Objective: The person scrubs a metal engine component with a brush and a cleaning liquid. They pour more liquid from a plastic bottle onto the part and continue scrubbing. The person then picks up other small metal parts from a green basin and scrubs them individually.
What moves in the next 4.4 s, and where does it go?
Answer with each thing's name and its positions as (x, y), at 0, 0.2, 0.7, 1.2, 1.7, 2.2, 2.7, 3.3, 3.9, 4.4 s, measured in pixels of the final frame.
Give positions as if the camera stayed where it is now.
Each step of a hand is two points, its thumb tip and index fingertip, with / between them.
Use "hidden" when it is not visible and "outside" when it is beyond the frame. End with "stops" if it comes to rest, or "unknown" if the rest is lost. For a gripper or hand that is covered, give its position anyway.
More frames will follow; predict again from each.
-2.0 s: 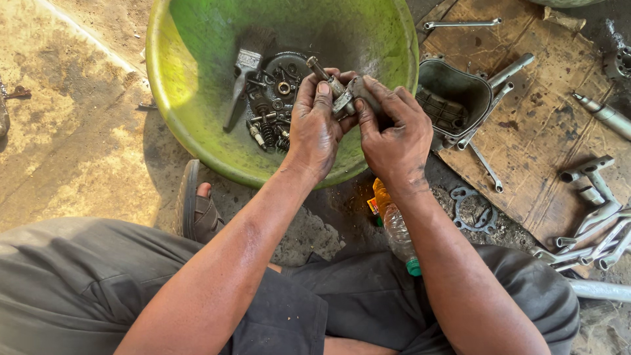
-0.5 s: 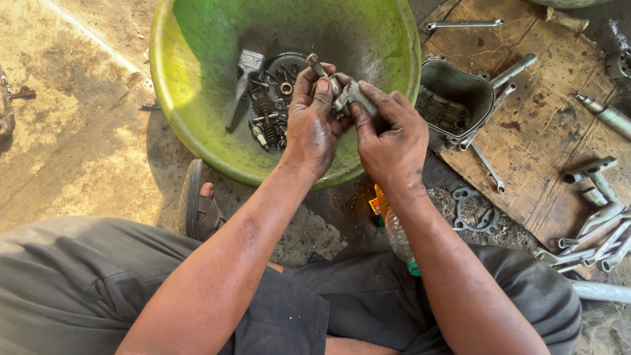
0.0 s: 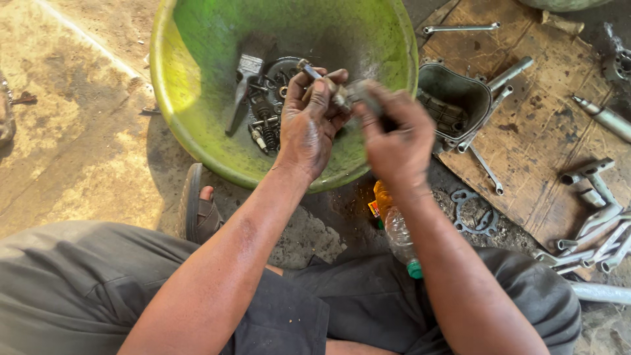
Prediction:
metal rocker arm with shaft: (330, 88) (334, 89) (331, 92) (353, 87) (361, 92) (313, 84) (307, 87) (343, 132) (351, 123) (357, 128)
small grey piece of sandpaper: (363, 95) (367, 91) (384, 90) (398, 103) (398, 106) hidden hidden (406, 236) stops
plastic bottle with green cap: (398, 229) (398, 229) (398, 229) (398, 229) (398, 229) (398, 229) (422, 226) (452, 60) (435, 39) (438, 43)
left hand: (321, 82)/(321, 72) (330, 86)/(327, 77) (326, 88)/(322, 82) (363, 103)/(351, 84) (363, 107)/(363, 88) (316, 90)/(315, 71) (292, 71)/(309, 70) (347, 98)/(364, 96) (366, 123)/(369, 107) (365, 127)/(370, 125)
right hand: (357, 107)/(364, 85) (362, 104)/(372, 79) (361, 107)/(392, 75) (367, 114)/(373, 109) (377, 121)/(378, 119) (409, 175)/(428, 142) (414, 193)/(413, 207) (478, 37)/(469, 35) (443, 37)/(479, 30) (460, 30)/(465, 34)

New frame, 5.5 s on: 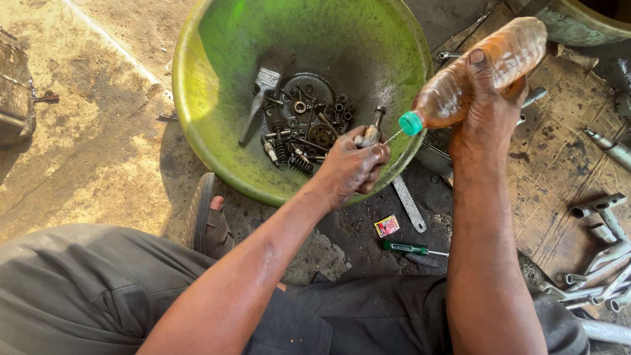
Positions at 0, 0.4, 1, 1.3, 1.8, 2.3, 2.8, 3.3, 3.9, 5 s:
metal rocker arm with shaft: (373, 133) (372, 135) (383, 147) (387, 150) (378, 173) (381, 152) (368, 132) (368, 139) (372, 138) (378, 142)
plastic bottle with green cap: (478, 76) (484, 74) (487, 73) (495, 71) (510, 69) (508, 68) (510, 66) stops
left hand: (390, 150)/(382, 147) (384, 146)/(381, 140) (374, 126)/(393, 151) (380, 138)/(392, 130) (388, 148)/(399, 131) (390, 154)/(395, 137) (377, 135)/(379, 125) (367, 125)/(384, 131) (359, 117)/(390, 129) (391, 130)/(395, 155)
right hand: (476, 64)/(513, 57) (480, 65)/(519, 56) (483, 64)/(523, 56) (493, 63)/(532, 56) (502, 59)/(554, 58) (500, 61)/(551, 57) (502, 58)/(553, 56) (503, 59)/(565, 60) (496, 61)/(560, 56) (499, 59)/(571, 52)

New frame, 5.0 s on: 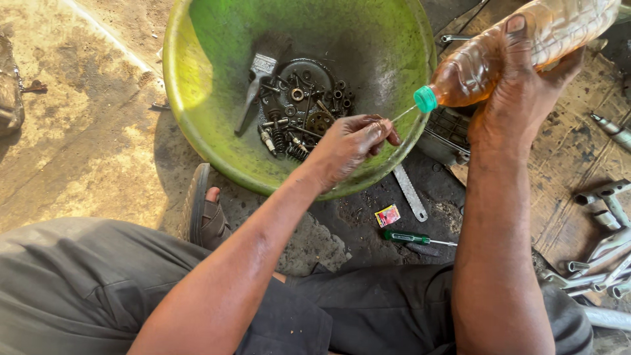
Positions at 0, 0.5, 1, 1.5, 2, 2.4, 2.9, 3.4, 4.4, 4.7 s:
metal rocker arm with shaft: (380, 131) (380, 123) (370, 124) (412, 101) (245, 60) hidden hidden hidden hidden hidden
plastic bottle with green cap: (521, 50) (523, 49) (530, 50) (510, 66) (537, 129) (548, 141) (543, 147) (559, 125) (542, 103) (538, 100)
metal coil springs: (287, 145) (287, 145) (287, 145) (287, 145) (287, 145) (287, 145) (287, 145) (287, 145) (300, 127) (311, 146)
left hand: (392, 118)/(397, 145) (387, 145)/(398, 131) (378, 130)/(389, 108) (414, 117)/(431, 79) (246, 87)/(262, 62) outside outside (286, 122)/(276, 116) (299, 140)/(311, 126) (306, 157)/(322, 139)
right hand: (506, 42)/(581, 35) (506, 41)/(591, 37) (513, 47)/(596, 45) (533, 44)/(533, 48) (592, 113)/(546, 109) (572, 140)/(539, 132) (577, 128)/(541, 121) (601, 110)/(559, 101) (590, 77)/(535, 80) (585, 72)/(528, 74)

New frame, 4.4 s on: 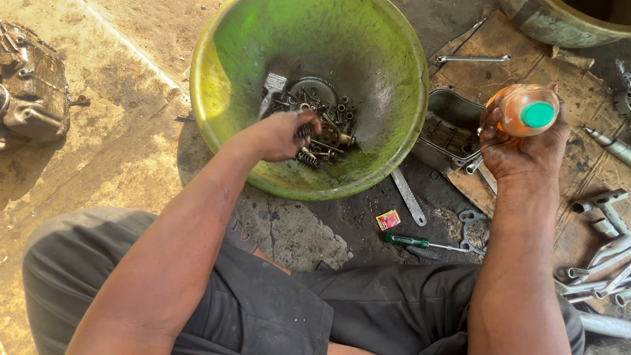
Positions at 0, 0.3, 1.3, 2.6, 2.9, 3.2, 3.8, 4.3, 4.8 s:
plastic bottle with green cap: (523, 110) (517, 107) (448, 94) (445, 96) (456, 94) (466, 88) (465, 84) (458, 82) (470, 203)
metal coil springs: (305, 132) (315, 150) (360, 146) (361, 151) (369, 143) (362, 138) (370, 150) (371, 145) (338, 140)
left hand: (304, 145)/(315, 133) (310, 162)/(325, 145) (380, 148)/(382, 142) (384, 151)/(381, 131) (388, 130)/(393, 138) (377, 137)/(383, 123) (382, 128)/(394, 145) (378, 151)/(382, 135) (353, 112)/(353, 111)
right hand: (563, 86)/(515, 90) (555, 82)/(507, 85) (446, 82)/(476, 76) (451, 82)/(469, 77) (469, 77)/(469, 78) (471, 77)/(492, 80) (453, 82)/(514, 83) (447, 77)/(503, 74) (465, 184)/(471, 172)

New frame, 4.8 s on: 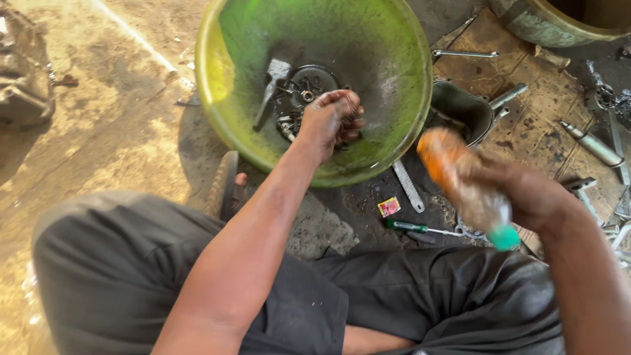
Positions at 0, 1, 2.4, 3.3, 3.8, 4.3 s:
plastic bottle with green cap: (466, 185) (405, 216) (406, 206) stops
flat paintbrush: (273, 83) hidden (365, 86) (392, 94) (391, 78) (407, 71)
metal coil springs: (346, 120) (275, 65) (300, 69) (331, 90) (331, 103) (324, 77)
left hand: (355, 96)/(354, 95) (268, 37)/(269, 34) (304, 54)/(299, 63) (323, 74)/(323, 85) (340, 103)/(346, 90) (306, 57)/(328, 71)
right hand: (462, 167)/(463, 158) (398, 220)/(416, 196) (348, 102)/(350, 93) (374, 106)/(379, 97) (386, 106)/(389, 96) (385, 102)/(387, 90)

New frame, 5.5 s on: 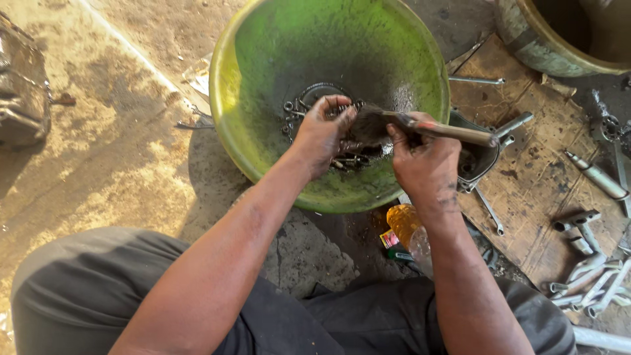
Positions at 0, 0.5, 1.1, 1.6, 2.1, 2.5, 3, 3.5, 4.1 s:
plastic bottle with green cap: (413, 240) (413, 240) (454, 228) (490, 110) (486, 86) (500, 80) (508, 80) (507, 77) (497, 78)
flat paintbrush: (414, 125) (430, 127) (412, 135) stops
metal coil springs: (347, 112) (338, 120) (347, 127) (370, 144) (373, 154) (372, 153) (369, 147) (358, 138) (364, 136)
left hand: (351, 111)/(347, 106) (336, 107)/(328, 100) (353, 110)/(344, 109) (390, 146)/(391, 142) (386, 137)/(386, 150) (383, 158)/(381, 156) (377, 161)/(381, 145) (374, 136)/(372, 133) (380, 146)/(380, 123)
right hand: (389, 127)/(398, 119) (400, 143)/(420, 129) (452, 205)/(441, 211) (500, 96)/(497, 98) (465, 90)/(519, 87) (470, 88)/(533, 84) (472, 89)/(547, 87) (470, 89)/(549, 82) (462, 91)/(535, 81)

